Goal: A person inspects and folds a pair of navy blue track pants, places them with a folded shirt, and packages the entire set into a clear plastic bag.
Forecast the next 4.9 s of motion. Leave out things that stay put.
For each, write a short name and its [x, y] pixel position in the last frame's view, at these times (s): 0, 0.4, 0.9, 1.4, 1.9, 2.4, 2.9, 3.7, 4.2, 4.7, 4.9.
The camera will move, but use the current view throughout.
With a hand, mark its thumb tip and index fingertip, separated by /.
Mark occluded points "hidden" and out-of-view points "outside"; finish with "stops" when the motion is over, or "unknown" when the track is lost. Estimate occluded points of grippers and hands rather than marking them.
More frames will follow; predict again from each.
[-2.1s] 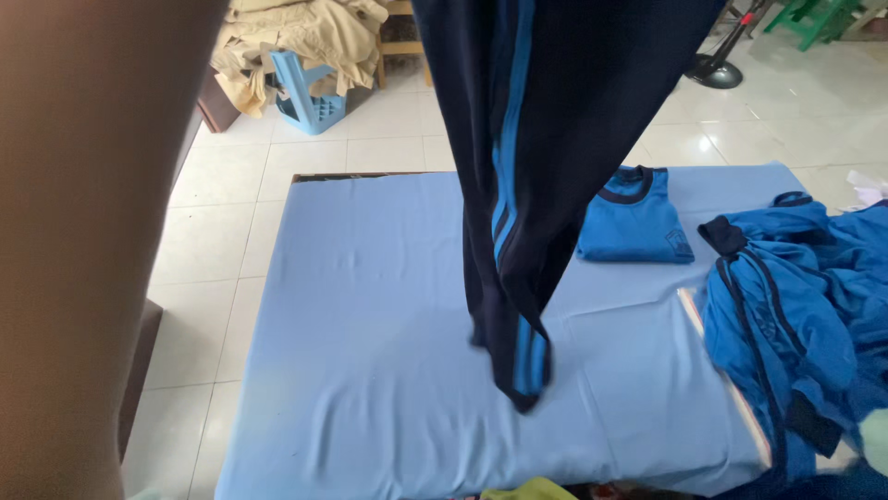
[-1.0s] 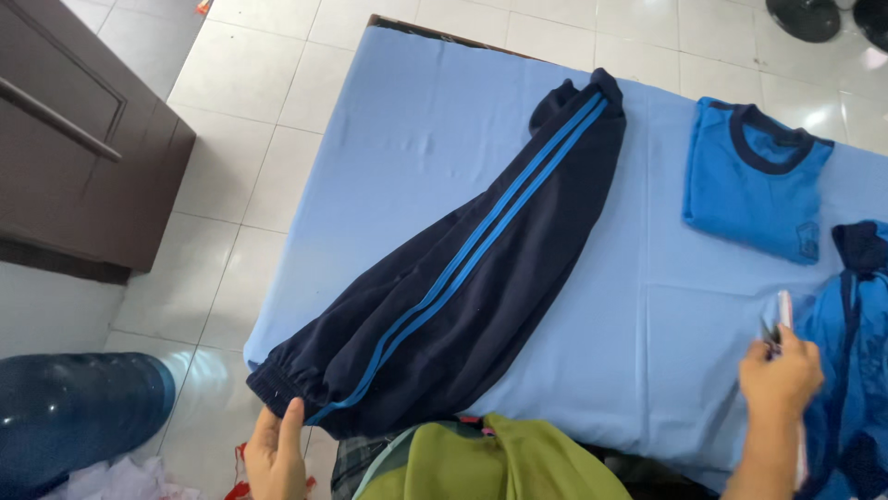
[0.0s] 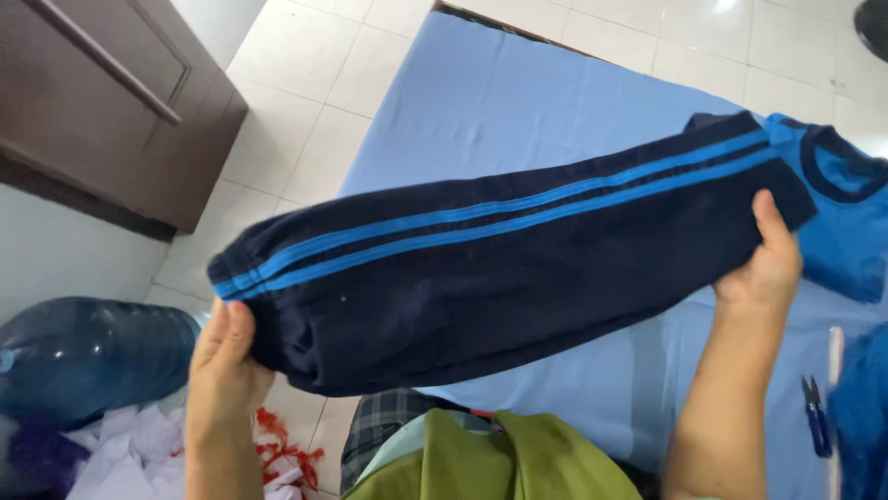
navy track pants with blue stripes: [499, 264] [538, 323] [561, 327] [548, 322] [532, 317] [528, 298] [521, 313] [525, 309] [540, 310] [521, 223] [535, 252]
left hand: [243, 311]/[258, 265] [321, 288]/[333, 296] [299, 297]/[297, 301] [300, 251]/[306, 238] [341, 254]/[334, 250] [331, 227]/[327, 227] [281, 265]/[278, 295] [325, 253]/[320, 256] [352, 240]/[338, 231] [230, 195]/[237, 167] [297, 242]/[303, 236]
right hand: [755, 204]/[755, 182] [779, 392]/[767, 393] [820, 390]/[879, 366] outside [775, 313]/[803, 297] [817, 327]/[842, 324] [867, 365]/[871, 371] [820, 322]/[819, 331] [772, 325]/[801, 313] outside [871, 405]/[851, 384]

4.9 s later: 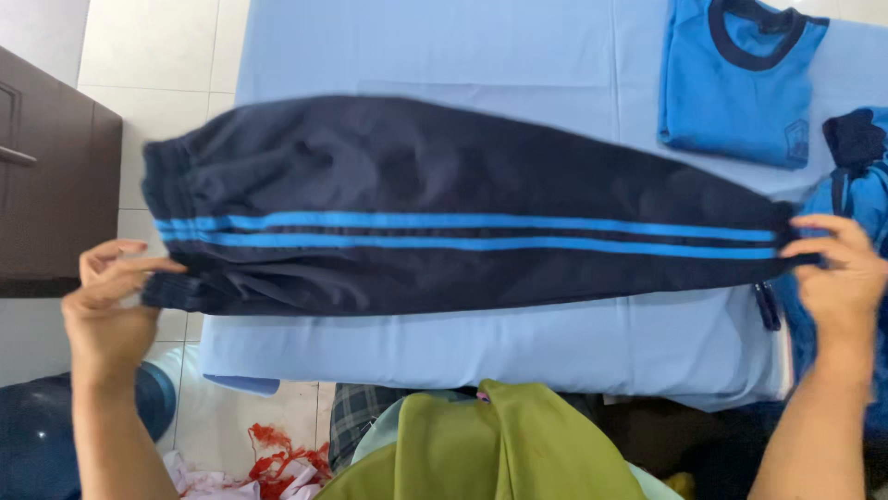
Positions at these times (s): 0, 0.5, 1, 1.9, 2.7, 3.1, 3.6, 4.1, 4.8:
navy track pants with blue stripes: [451, 215] [456, 242] [447, 239] [448, 241] [456, 244] [453, 243] [441, 254] [473, 243] [455, 237]
left hand: [176, 283]/[177, 276] [223, 277]/[182, 279] [167, 266]/[156, 247] [208, 265]/[178, 258] [207, 246]/[189, 241] [301, 222]/[273, 167] [207, 184]/[210, 194] [274, 200]/[239, 141] [345, 213]/[397, 181]
right hand: [809, 274]/[788, 259] [750, 243]/[758, 253] [818, 221]/[815, 228] [782, 222]/[791, 219] [799, 213]/[786, 225] [698, 213]/[714, 200] [791, 282]/[783, 296] [734, 303]/[731, 320] [662, 227]/[706, 229]

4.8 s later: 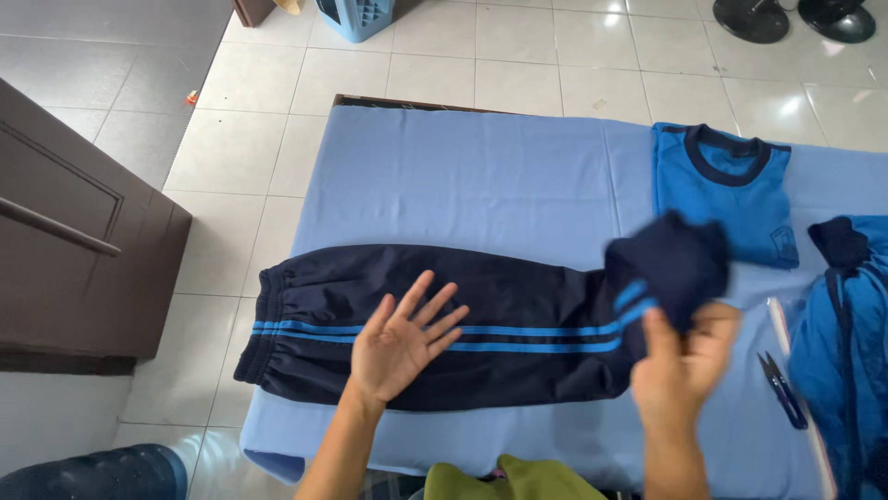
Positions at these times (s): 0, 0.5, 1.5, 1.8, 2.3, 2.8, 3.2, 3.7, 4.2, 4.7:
navy track pants with blue stripes: [479, 326] [410, 322] [409, 323] [413, 323] [411, 323] [400, 324] [396, 322] stops
left hand: [391, 304]/[433, 279] [423, 329]/[411, 274] [402, 308]/[391, 287] [396, 289]/[391, 299] [408, 303]/[393, 319] [357, 300]/[338, 302] [347, 298]/[329, 299] [511, 415]/[504, 402] [545, 396]/[534, 400] [538, 419]/[542, 426]
right hand: [657, 321]/[695, 324] [482, 356]/[501, 294] [489, 346]/[507, 297] [491, 346]/[508, 298] [496, 348]/[511, 295] [492, 352]/[506, 300] [481, 326]/[496, 281] [531, 276]/[529, 270] [537, 265]/[534, 270] [544, 262]/[539, 275]

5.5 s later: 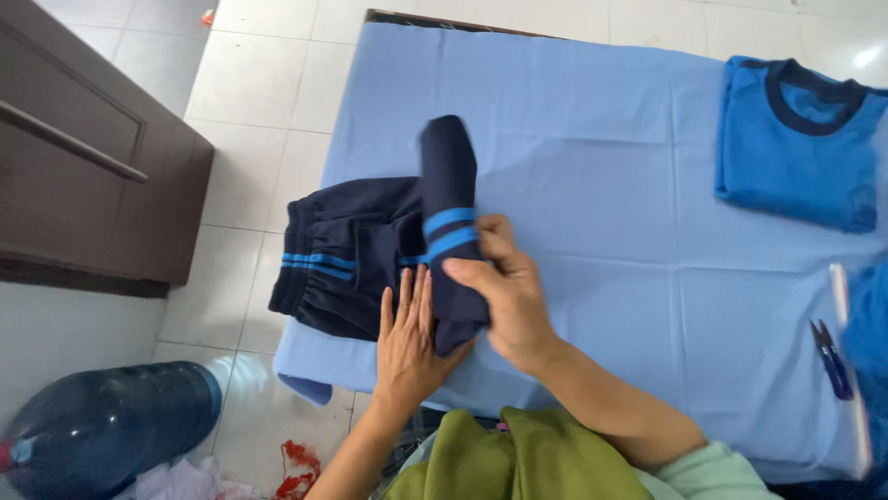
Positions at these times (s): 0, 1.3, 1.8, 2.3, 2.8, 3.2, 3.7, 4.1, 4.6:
navy track pants with blue stripes: [395, 257] [355, 249] [445, 264] [547, 312] [544, 313] [539, 311] [531, 308] [547, 309] [569, 230]
left hand: [477, 355]/[430, 282] [357, 346]/[379, 279] [306, 232]/[345, 233] [506, 299]/[461, 261] [492, 272]/[476, 284] [465, 231]/[455, 261] [443, 215]/[436, 237] [551, 311]/[497, 319] [621, 312]/[625, 332]
right hand: [447, 270]/[452, 272] [589, 290]/[595, 306] [694, 416]/[688, 382] [611, 322]/[628, 296] [629, 267]/[641, 287] [657, 256]/[655, 290] [639, 251]/[646, 271] [575, 332]/[618, 283] [711, 297]/[621, 261]

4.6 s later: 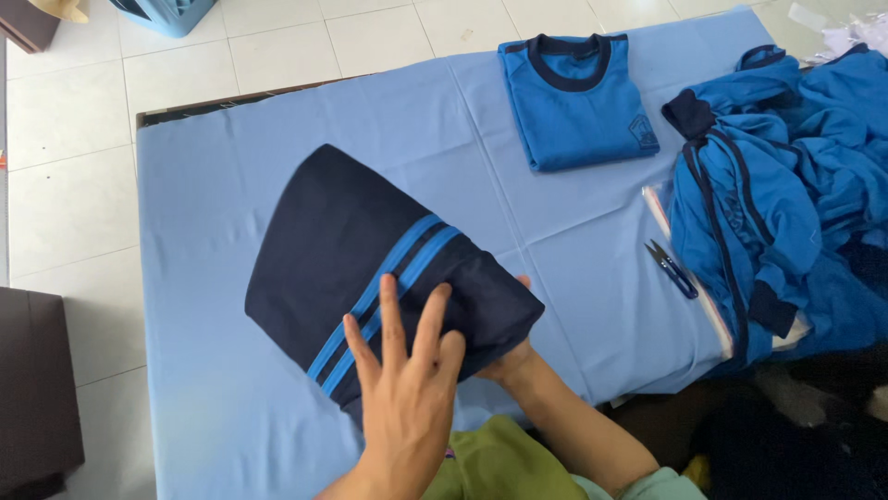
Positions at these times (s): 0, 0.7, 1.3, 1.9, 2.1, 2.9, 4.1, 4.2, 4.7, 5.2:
navy track pants with blue stripes: [388, 278] [413, 295] [493, 320] stops
folded blue shirt with navy collar: [577, 103] [576, 97] [568, 136] [563, 136] [562, 139] [439, 248] [391, 305] [387, 308] [383, 294] [369, 307]
left hand: [438, 351]/[449, 368] [420, 357]/[374, 309] [391, 375]/[330, 353] [374, 385]/[325, 361] [307, 362]/[247, 338] [250, 362]/[340, 299] [328, 331]/[317, 344] [328, 336]/[323, 341] [312, 334]/[322, 347] [411, 416]/[396, 412]
right hand: [527, 291]/[440, 291] [562, 127]/[551, 146] [515, 227]/[511, 246] [577, 120]/[589, 114] [586, 107]/[585, 129] [503, 138]/[484, 123] [408, 224]/[420, 211] [403, 216]/[408, 208] [423, 220]/[440, 210] [465, 241]/[490, 256]

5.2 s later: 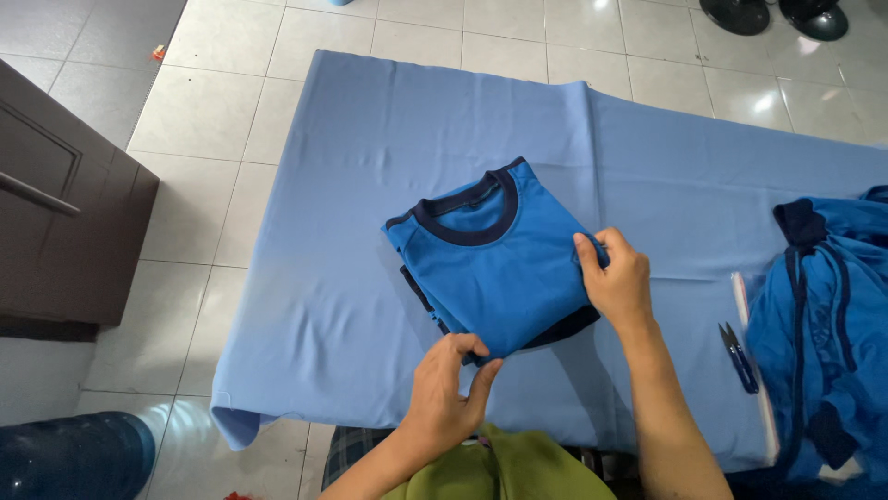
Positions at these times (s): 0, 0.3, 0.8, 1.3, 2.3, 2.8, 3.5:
navy track pants with blue stripes: [566, 329] [566, 329] [566, 329] [566, 329] [475, 221] hidden hidden
folded blue shirt with navy collar: [493, 264] [491, 283] [493, 285] [490, 278] [500, 293] [493, 292] [475, 285]
left hand: [497, 369]/[485, 360] [493, 396]/[488, 374] [424, 261]/[414, 280] [426, 263]/[405, 290] [510, 373]/[498, 369] [441, 280]/[431, 305] [397, 282]/[354, 247]
right hand: [580, 246]/[596, 268] [574, 281]/[584, 293] [550, 244]/[565, 255] [553, 237]/[568, 247] [555, 259]/[569, 268] [550, 239]/[567, 255] [550, 238]/[563, 258]

